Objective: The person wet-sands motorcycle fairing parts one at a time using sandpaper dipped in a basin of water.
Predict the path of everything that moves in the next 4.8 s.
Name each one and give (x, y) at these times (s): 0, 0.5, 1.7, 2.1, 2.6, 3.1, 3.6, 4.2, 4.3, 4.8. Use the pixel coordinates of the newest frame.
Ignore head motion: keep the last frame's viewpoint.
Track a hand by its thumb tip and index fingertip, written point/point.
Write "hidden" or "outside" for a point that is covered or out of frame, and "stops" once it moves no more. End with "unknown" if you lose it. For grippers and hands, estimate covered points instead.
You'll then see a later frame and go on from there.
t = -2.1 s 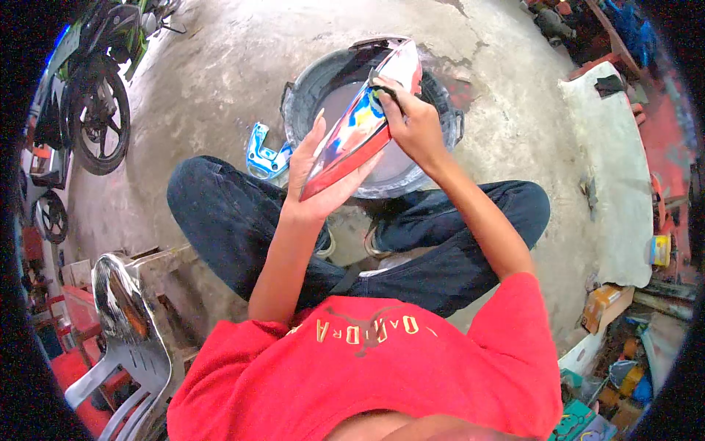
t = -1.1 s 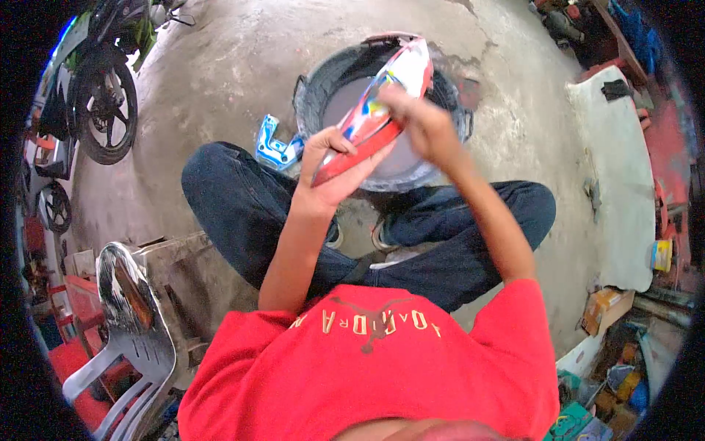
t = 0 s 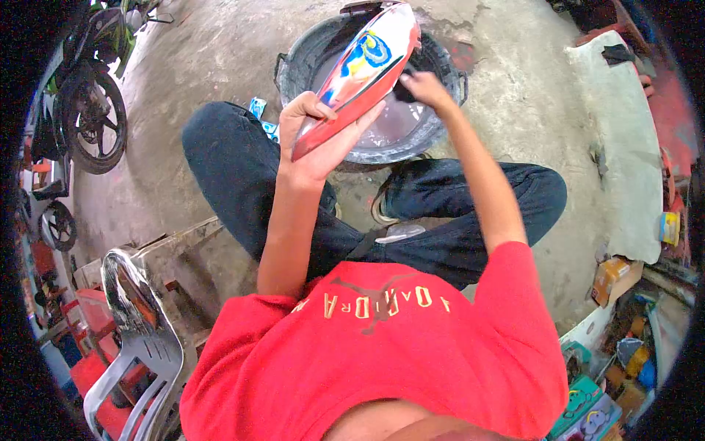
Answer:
dark folded sandpaper: (404, 89) (346, 52) (372, 32) (343, 62) (368, 47) (325, 94) (368, 27) (365, 49) (368, 42) (344, 78)
left hand: (321, 114)/(366, 71) (322, 111)/(360, 69) (318, 116)/(361, 68) (307, 113)/(352, 72) (313, 116)/(356, 68) (319, 119)/(352, 72) (314, 115)/(359, 72) (309, 112)/(356, 70) (306, 110)/(354, 66) (303, 114)/(352, 73)
right hand: (399, 77)/(404, 86) (356, 78)/(347, 60) (384, 51)/(371, 29) (368, 81)/(343, 58) (380, 61)/(362, 38) (358, 113)/(323, 82) (380, 51)/(363, 29) (379, 62)/(360, 39) (383, 61)/(368, 40) (376, 90)/(354, 71)

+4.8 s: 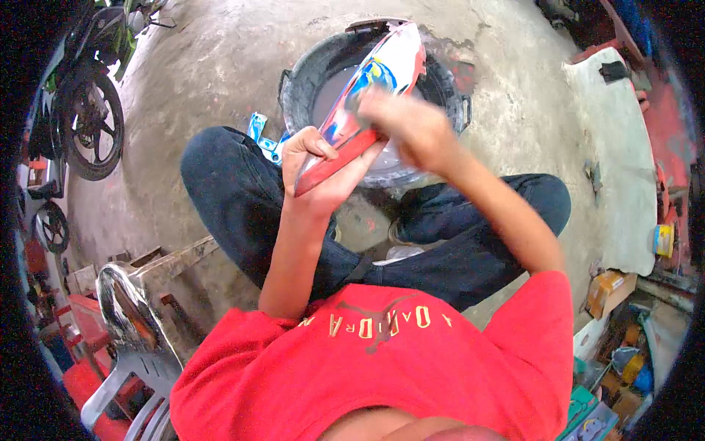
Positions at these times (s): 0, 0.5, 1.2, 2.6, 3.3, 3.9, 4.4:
dark folded sandpaper: (359, 108) (368, 94) (355, 121) (379, 78) (390, 66) (390, 61) (354, 109)
right hand: (391, 122)/(370, 102) (391, 117)/(370, 91) (378, 139)/(355, 112) (392, 95)/(377, 70) (395, 88)/(384, 64) (397, 90)/(382, 63) (384, 117)/(358, 97)

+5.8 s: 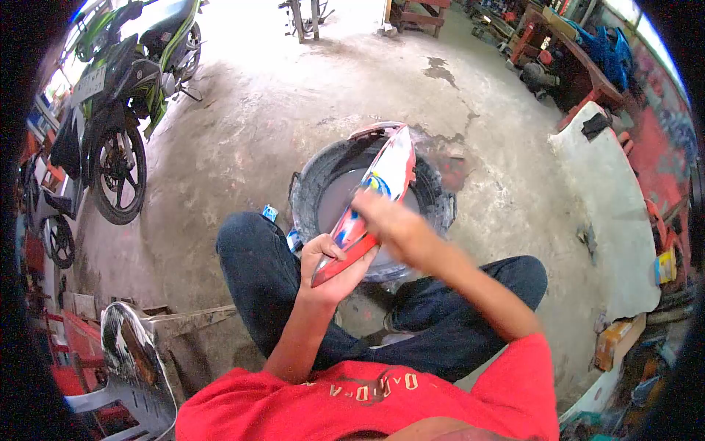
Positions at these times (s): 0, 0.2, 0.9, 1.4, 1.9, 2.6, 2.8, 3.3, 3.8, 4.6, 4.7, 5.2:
red and white fairing with blue-yellow decal: (367, 206) (365, 208) (367, 209) (367, 215) (367, 213) (366, 217) (367, 213) (368, 220) (364, 221) stops
dark folded sandpaper: (362, 204) (375, 184) (357, 213) (377, 187) (345, 222) (374, 191) (345, 226) (380, 181) (345, 231) (379, 190) (353, 224) (374, 191)
left hand: (335, 252)/(363, 211) (338, 252)/(364, 209) (332, 252)/(361, 209) (340, 253)/(369, 211) (322, 254)/(362, 213) (334, 251)/(369, 212) (320, 256)/(357, 217) (332, 252)/(369, 211) (316, 254)/(356, 213) (331, 257)/(367, 215) (316, 257)/(358, 216) (329, 254)/(362, 214)
right hand: (371, 233)/(356, 205) (380, 210)/(374, 180) (366, 239)/(351, 214) (384, 209)/(372, 185) (364, 238)/(346, 215) (381, 212)/(369, 190) (358, 247)/(341, 227) (384, 201)/(374, 185) (364, 243)/(347, 226) (385, 208)/(377, 191) (365, 244)/(352, 226) (381, 204)/(372, 187)

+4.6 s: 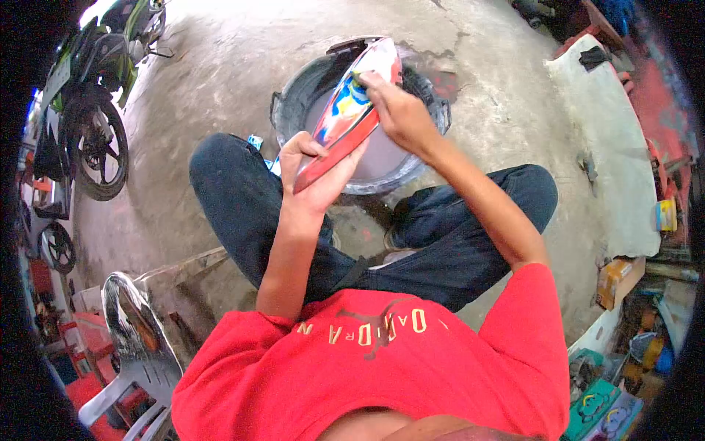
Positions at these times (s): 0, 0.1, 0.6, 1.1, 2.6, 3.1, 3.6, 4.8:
dark folded sandpaper: (363, 82) (335, 113) (357, 82) (334, 122) (381, 78) (413, 123) hidden (374, 56)
left hand: (313, 151)/(351, 104) (297, 158)/(341, 107) (310, 147)/(345, 102) (305, 150)/(338, 102) (309, 146)/(352, 104) (306, 147)/(349, 106) (311, 144)/(348, 102) (307, 140)/(351, 99)
right hand: (372, 100)/(361, 84) (351, 135)/(335, 115) (367, 95)/(355, 78) (344, 146)/(323, 129) (389, 80)/(383, 73) (411, 111)/(412, 116) (362, 168)/(365, 167) (373, 48)/(374, 53)

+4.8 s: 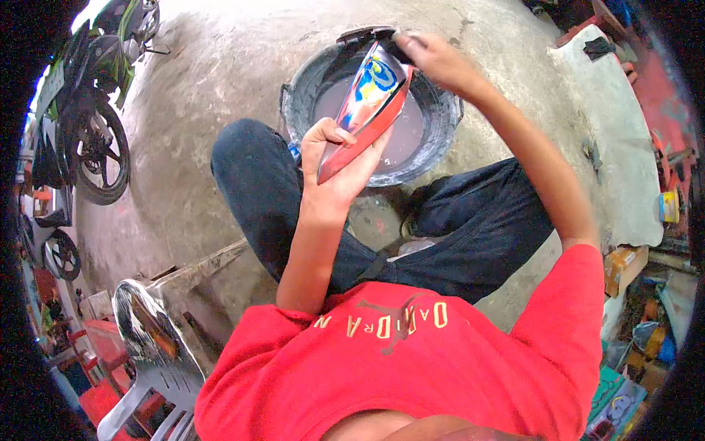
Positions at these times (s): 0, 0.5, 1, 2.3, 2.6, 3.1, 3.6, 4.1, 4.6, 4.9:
dark folded sandpaper: (394, 49) (342, 87) (364, 60) (370, 69) (367, 69) (348, 88) (360, 82) (366, 71) (354, 99) (356, 96)
left hand: (336, 137)/(376, 94) (327, 140)/(363, 89) (349, 144)/(368, 100) (335, 138)/(369, 90) (333, 138)/(368, 93) (329, 143)/(362, 90) (329, 138)/(364, 91) (333, 137)/(366, 88) (330, 137)/(361, 97) (317, 146)/(363, 96)
right hand: (395, 41)/(393, 45) (368, 115)/(343, 96) (378, 75)/(364, 58) (383, 88)/(367, 68) (384, 91)/(363, 67) (371, 116)/(345, 98) (376, 108)/(356, 80) (376, 96)/(360, 70) (377, 113)/(348, 92) (380, 118)/(355, 92)

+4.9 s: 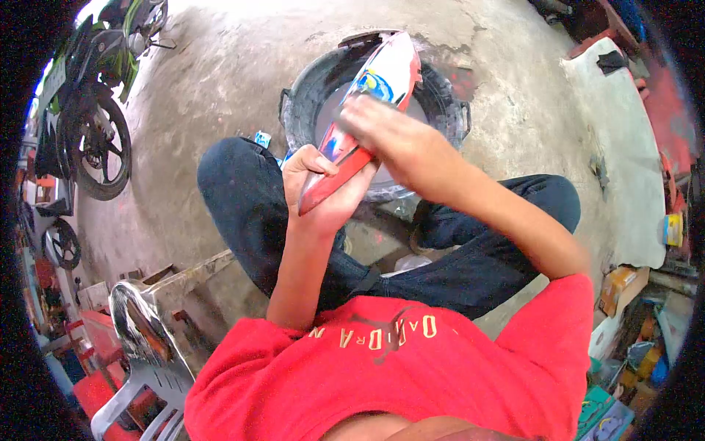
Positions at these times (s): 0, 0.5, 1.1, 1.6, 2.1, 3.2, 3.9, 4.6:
dark folded sandpaper: (349, 117) (373, 81) (364, 86) (334, 133) (373, 81) (334, 135) (353, 102) (335, 124)
left hand: (305, 171)/(358, 115) (322, 166)/(368, 113) (321, 164)/(367, 111) (310, 169)/(357, 99) (327, 167)/(367, 116) (314, 169)/(353, 112) (309, 168)/(362, 108) (312, 167)/(354, 108)
right hand: (375, 141)/(348, 113) (382, 111)/(368, 79) (381, 111)/(363, 82) (362, 163)/(329, 144) (382, 108)/(366, 80) (363, 143)/(339, 120) (371, 123)/(354, 96) (367, 144)/(347, 113)

